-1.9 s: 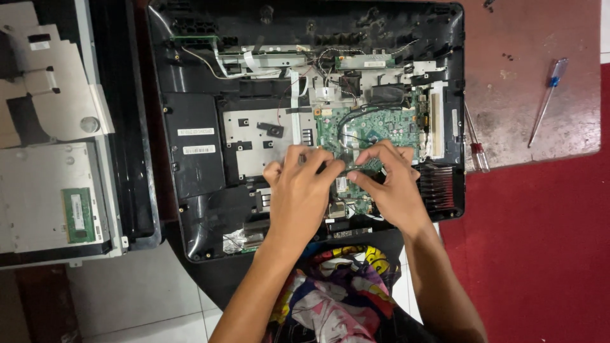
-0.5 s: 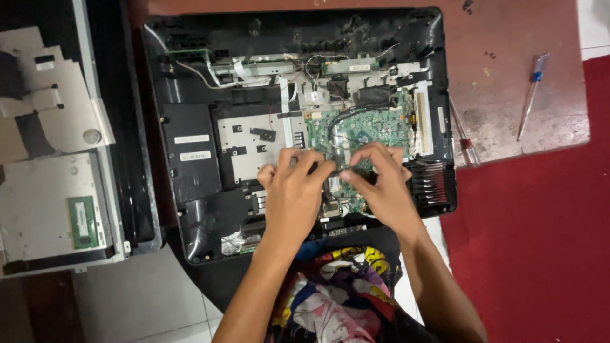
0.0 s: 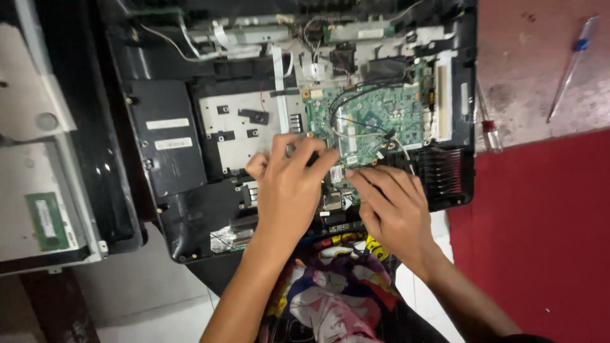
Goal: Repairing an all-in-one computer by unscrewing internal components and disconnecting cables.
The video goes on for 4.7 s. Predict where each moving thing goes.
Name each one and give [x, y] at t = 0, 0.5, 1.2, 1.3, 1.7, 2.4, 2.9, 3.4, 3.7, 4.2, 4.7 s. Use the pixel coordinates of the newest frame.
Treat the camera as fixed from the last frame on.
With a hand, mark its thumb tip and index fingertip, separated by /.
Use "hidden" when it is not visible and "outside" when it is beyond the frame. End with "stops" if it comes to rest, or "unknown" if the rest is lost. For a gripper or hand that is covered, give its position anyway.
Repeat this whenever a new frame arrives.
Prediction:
left hand: [313, 160]/[332, 165] [309, 154]/[332, 161] [324, 146]/[334, 162] [323, 146]/[335, 162] [319, 147]/[335, 160] [311, 151]/[337, 160] [312, 149]/[335, 159] [311, 150]/[335, 160] [313, 149]/[335, 160] [311, 151]/[336, 161] [313, 155]/[337, 159]
right hand: [365, 192]/[348, 175] [363, 198]/[346, 173] [373, 193]/[347, 172] [375, 193]/[348, 172] [378, 194]/[348, 170] stops

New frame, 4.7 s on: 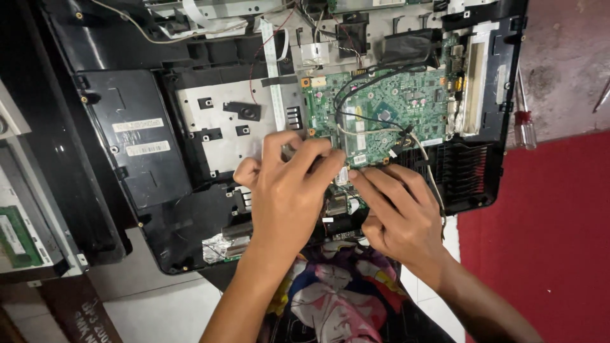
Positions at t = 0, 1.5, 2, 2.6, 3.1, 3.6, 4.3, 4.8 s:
left hand: [309, 155]/[338, 162] [310, 154]/[339, 162] [308, 153]/[338, 163] [316, 167]/[336, 161] [335, 141]/[333, 163] [338, 143]/[332, 163] [333, 145]/[337, 162] [332, 146]/[336, 162]

